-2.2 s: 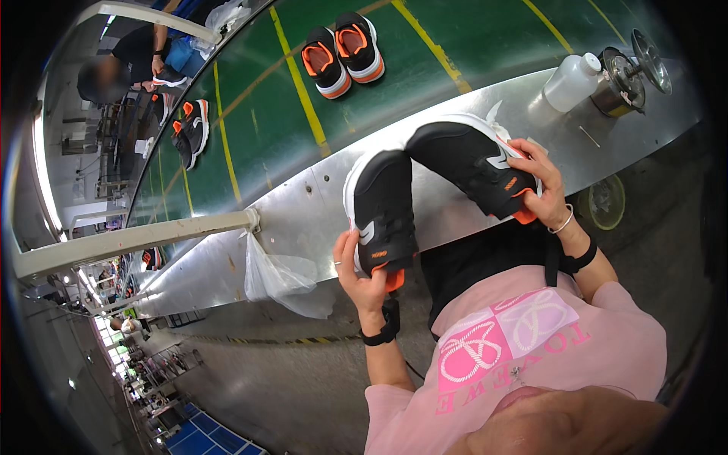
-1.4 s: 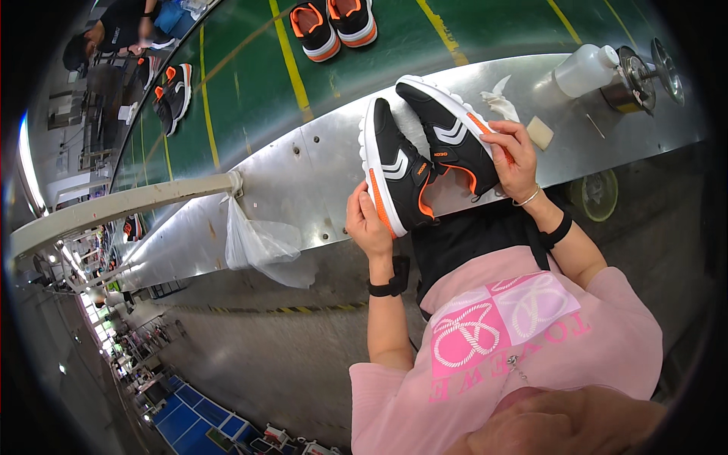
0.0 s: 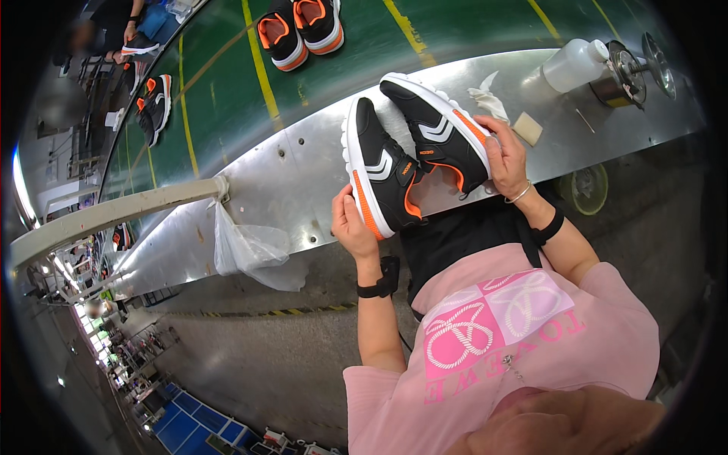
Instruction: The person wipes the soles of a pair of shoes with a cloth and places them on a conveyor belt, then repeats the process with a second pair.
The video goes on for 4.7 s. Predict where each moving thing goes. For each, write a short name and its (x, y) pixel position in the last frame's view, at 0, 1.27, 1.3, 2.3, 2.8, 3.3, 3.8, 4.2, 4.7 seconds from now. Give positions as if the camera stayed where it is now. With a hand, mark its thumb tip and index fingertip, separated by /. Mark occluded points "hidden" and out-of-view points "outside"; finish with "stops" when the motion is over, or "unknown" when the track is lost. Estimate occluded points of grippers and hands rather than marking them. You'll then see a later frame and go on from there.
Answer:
black and orange sneaker: (380, 169) (325, 184) stops
black and orange sneaker: (441, 132) (440, 134) (440, 134) (452, 155) (457, 154) (460, 151) (466, 149) (465, 144) hidden
small white cloth: (489, 99) (482, 86) (483, 87) (468, 129) (471, 129) (476, 129) (488, 116) hidden hidden
left hand: (343, 198)/(348, 185) (447, 148)/(395, 118) (453, 144)/(399, 113) (464, 168)/(416, 125) (468, 167)/(422, 123) (470, 165)/(427, 117) (477, 163)/(433, 114) (480, 161)/(434, 113) unknown
right hand: (488, 137)/(479, 119) (484, 108)/(478, 90) (482, 109)/(476, 92) (474, 139)/(468, 133) (479, 136)/(474, 131) (483, 135)/(479, 132) (496, 114)/(490, 105) (493, 140)/(493, 134) (488, 134)/(490, 126)

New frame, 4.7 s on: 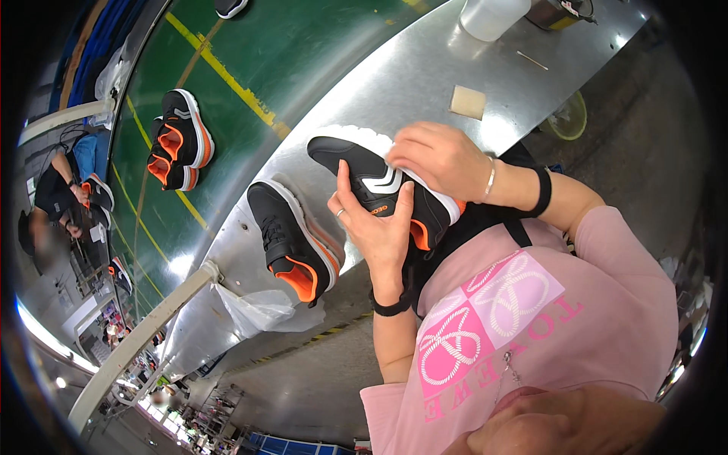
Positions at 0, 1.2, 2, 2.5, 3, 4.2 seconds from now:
black and orange sneaker: (293, 240) (293, 240) (293, 240) (293, 240) (297, 218) (235, 76)
black and orange sneaker: hidden (388, 173) (395, 178) (394, 174) (354, 194) (278, 55)
small white cloth: hidden hidden hidden (435, 79) (455, 78) (455, 78)
right hand: (400, 166)/(398, 158) (413, 162)/(411, 154) (394, 133)/(392, 131) (445, 98)/(439, 85) (427, 214)/(405, 203) (413, 179)/(406, 181)

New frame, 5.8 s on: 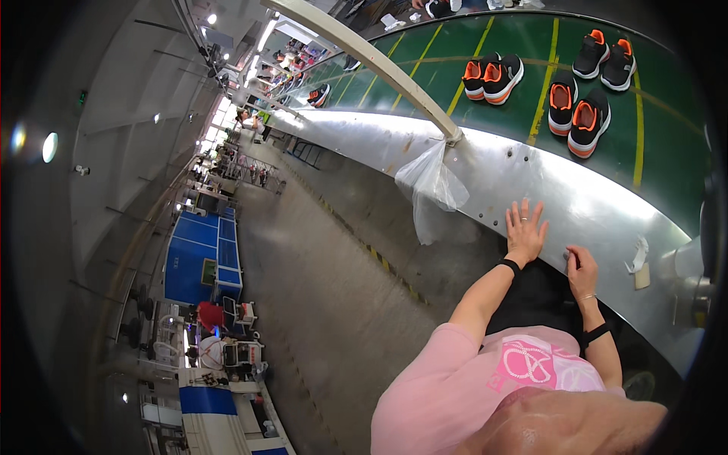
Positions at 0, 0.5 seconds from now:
right hand: (574, 253)/(571, 248) (577, 269)/(577, 274)

